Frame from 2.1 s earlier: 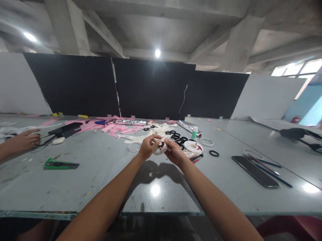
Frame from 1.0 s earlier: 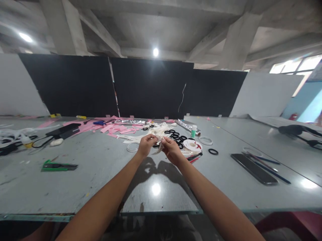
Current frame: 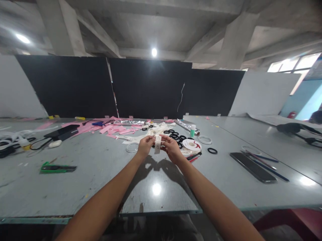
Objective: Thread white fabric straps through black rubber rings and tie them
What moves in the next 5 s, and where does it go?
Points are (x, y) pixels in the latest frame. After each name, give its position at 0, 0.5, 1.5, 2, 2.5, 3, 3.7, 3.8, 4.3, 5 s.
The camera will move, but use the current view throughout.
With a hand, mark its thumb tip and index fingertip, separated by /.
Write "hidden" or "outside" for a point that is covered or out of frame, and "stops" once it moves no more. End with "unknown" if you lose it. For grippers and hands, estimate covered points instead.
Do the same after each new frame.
right hand: (161, 143)/(159, 136) (162, 141)/(161, 140) (163, 143)/(163, 136) (159, 142)/(158, 141) (162, 141)/(160, 139) (157, 144)/(158, 136) (157, 144)/(158, 144) stops

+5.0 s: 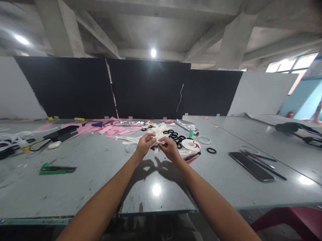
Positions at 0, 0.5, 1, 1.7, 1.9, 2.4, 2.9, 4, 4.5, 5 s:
left hand: (157, 139)/(155, 136) (158, 139)/(156, 136) (156, 140)/(156, 140) (154, 139)/(153, 144) (154, 137)/(155, 138) (156, 139)/(154, 143) (157, 139)/(155, 141) (156, 137)/(154, 140) stops
right hand: (159, 144)/(158, 143) (162, 142)/(162, 144) (160, 142)/(157, 141) (161, 145)/(157, 143) (161, 144)/(158, 143) (159, 145)/(157, 143) (160, 144)/(158, 143) (161, 139)/(163, 140) stops

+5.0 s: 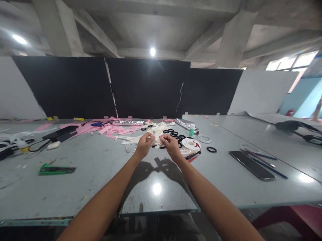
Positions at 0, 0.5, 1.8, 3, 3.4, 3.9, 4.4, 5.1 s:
white fabric strap: (157, 141) (157, 143) (157, 145) (161, 141) (156, 142) (155, 147) (158, 142) (157, 143)
left hand: (155, 136)/(153, 139) (152, 135)/(151, 139) (160, 140)/(158, 144) (156, 138)/(154, 145) (154, 138)/(151, 143) (153, 137)/(152, 140) (158, 141)/(156, 141) (155, 138)/(156, 139)
right hand: (161, 138)/(160, 139) (163, 137)/(163, 139) (161, 138)/(162, 140) (169, 135)/(169, 137) (160, 139)/(159, 142) (154, 146)/(156, 149) (161, 140)/(163, 145) (161, 141)/(158, 143)

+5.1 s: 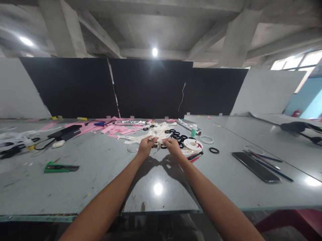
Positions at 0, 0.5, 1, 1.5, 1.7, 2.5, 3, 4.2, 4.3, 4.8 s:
left hand: (157, 138)/(158, 139) (158, 138)/(155, 138) (158, 139)/(157, 144) (158, 140)/(157, 144) (158, 140)/(159, 144) (160, 142)/(158, 146) (160, 141)/(157, 144) (159, 141)/(157, 143) (161, 143)/(159, 145) (163, 142)/(161, 143)
right hand: (163, 141)/(160, 143) (161, 142)/(160, 144) (162, 142)/(162, 142) (160, 142)/(160, 144) (160, 141)/(161, 144) (160, 141)/(161, 143) (159, 141)/(160, 142) (163, 138)/(164, 137) (163, 138)/(164, 139) (165, 136)/(167, 140)

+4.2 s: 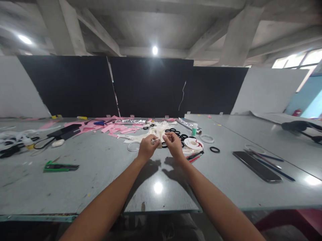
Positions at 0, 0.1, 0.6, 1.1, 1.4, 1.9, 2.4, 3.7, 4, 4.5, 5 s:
left hand: (159, 140)/(157, 142) (161, 142)/(159, 144) (163, 141)/(161, 142) (164, 143)/(161, 145) (163, 141)/(160, 144) (160, 138)/(155, 141) (158, 137)/(157, 137) (163, 142)/(160, 138) (166, 147)/(163, 146) (162, 141)/(161, 143) (162, 139)/(160, 143)
right hand: (163, 137)/(164, 136) (163, 137)/(164, 139) (165, 135)/(167, 139) (163, 137)/(164, 139) (163, 137)/(165, 142) (164, 137)/(165, 140) (161, 139)/(162, 140) (163, 138)/(167, 141) (162, 138)/(167, 143) (163, 137)/(164, 139) (163, 137)/(164, 141)

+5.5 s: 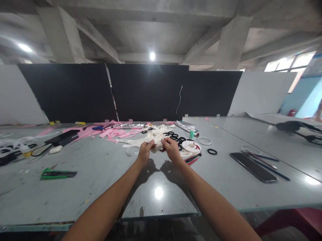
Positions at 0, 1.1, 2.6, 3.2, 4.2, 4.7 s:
left hand: (154, 139)/(155, 143) (156, 141)/(155, 147) (156, 144)/(157, 141) (157, 145)/(156, 144) (157, 142)/(157, 143) (159, 144)/(158, 147)
right hand: (161, 140)/(162, 144) (157, 145)/(157, 143) (157, 146)/(156, 147) (156, 147)/(156, 147) (160, 142)/(159, 142) (162, 139)/(164, 146)

